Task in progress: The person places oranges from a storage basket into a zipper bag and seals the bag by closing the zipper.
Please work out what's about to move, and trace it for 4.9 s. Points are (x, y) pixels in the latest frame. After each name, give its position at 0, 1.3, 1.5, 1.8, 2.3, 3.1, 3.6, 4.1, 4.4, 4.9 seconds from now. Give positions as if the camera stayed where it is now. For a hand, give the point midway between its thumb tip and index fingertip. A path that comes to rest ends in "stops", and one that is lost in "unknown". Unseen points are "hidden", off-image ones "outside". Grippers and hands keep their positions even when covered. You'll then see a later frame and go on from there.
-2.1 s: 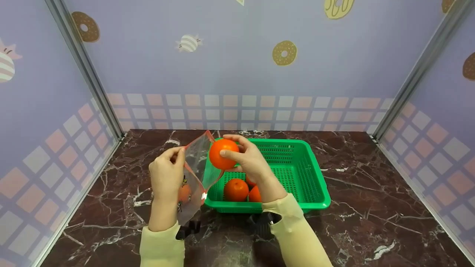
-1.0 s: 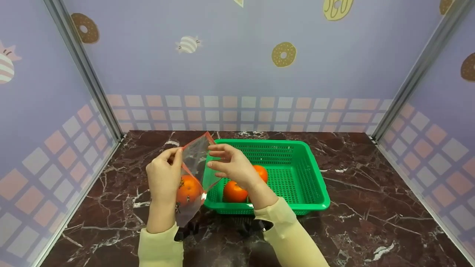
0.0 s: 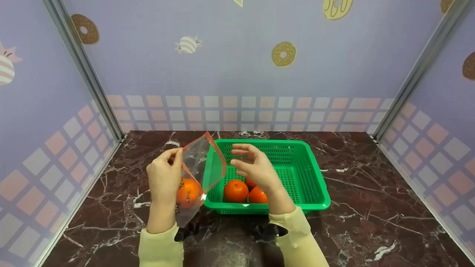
orange: (258, 196) (258, 196) (258, 196) (258, 196) (258, 196) (257, 193) (258, 191) (259, 187) (257, 182) (256, 172)
orange: (252, 180) (252, 180) (252, 180) (259, 175) (266, 175) (284, 166) stops
right hand: (229, 150) (244, 170) (245, 173) (247, 176) (252, 178) (248, 191) (250, 188) (251, 181) (250, 176) (249, 165)

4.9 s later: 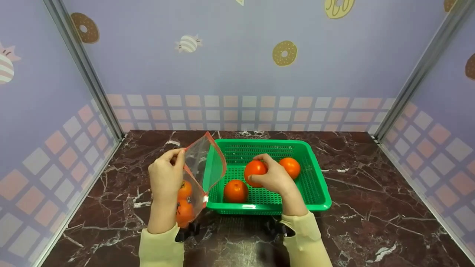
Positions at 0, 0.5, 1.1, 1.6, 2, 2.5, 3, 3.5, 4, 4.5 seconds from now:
orange: (256, 173) (254, 164) (247, 159) (231, 153) (215, 154) (204, 159) (190, 186) stops
right hand: (249, 165) (248, 156) (243, 151) (225, 146) (207, 147) (198, 151) (200, 153) (206, 152) (213, 150) (230, 145)

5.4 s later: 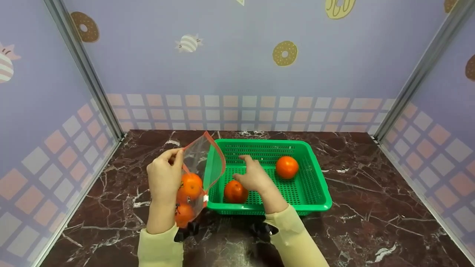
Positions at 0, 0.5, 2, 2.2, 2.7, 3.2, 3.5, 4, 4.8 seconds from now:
orange: (236, 191) (236, 191) (234, 191) (234, 190) (234, 185) (235, 179) (237, 177) (238, 172) (239, 158)
right hand: (234, 162) (226, 176) (227, 187) (227, 186) (228, 180) (230, 173) (232, 170) (233, 166) (235, 151)

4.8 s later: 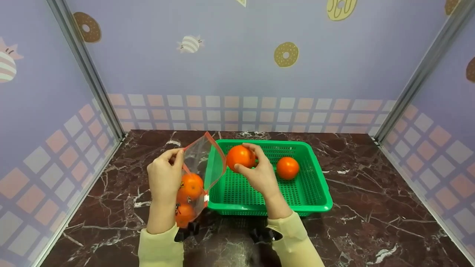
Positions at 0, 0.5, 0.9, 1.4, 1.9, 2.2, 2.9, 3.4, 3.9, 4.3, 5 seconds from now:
orange: (240, 159) (238, 155) (232, 154) (215, 157) (209, 158) (197, 162) stops
right hand: (236, 152) (235, 148) (229, 147) (211, 151) (209, 147) (208, 149) (208, 153) (211, 151) (219, 147) (230, 141) (249, 137)

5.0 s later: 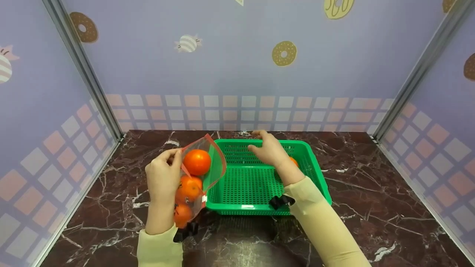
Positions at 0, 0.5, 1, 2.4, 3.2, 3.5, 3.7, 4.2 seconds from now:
orange: (289, 165) (289, 165) (289, 165) (284, 168) (275, 159) (271, 156) (269, 154) (263, 152)
right hand: (247, 137) (264, 145) (272, 157) (277, 163) (265, 152) (262, 148) (261, 145) (256, 143)

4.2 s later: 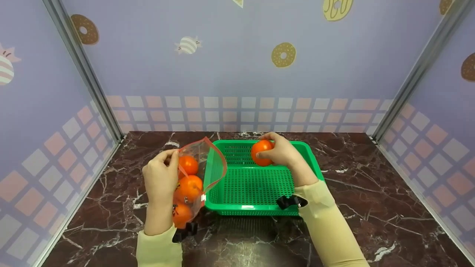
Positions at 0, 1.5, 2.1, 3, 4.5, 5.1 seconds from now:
clear zipper bag with red seal: (196, 178) (195, 179) (195, 180) (194, 181) (191, 178) (182, 169)
orange: (181, 215) (181, 215) (181, 215) (181, 215) (180, 215) (185, 204)
orange: (189, 188) (189, 188) (189, 188) (189, 188) (187, 188) (188, 173)
orange: (263, 153) (231, 156) (214, 160) (204, 168) (195, 162) (182, 146)
left hand: (175, 148) (176, 148) (175, 148) (174, 148) (172, 148) (158, 129)
right hand: (255, 144) (225, 147) (208, 152) (206, 154) (212, 160) (200, 132)

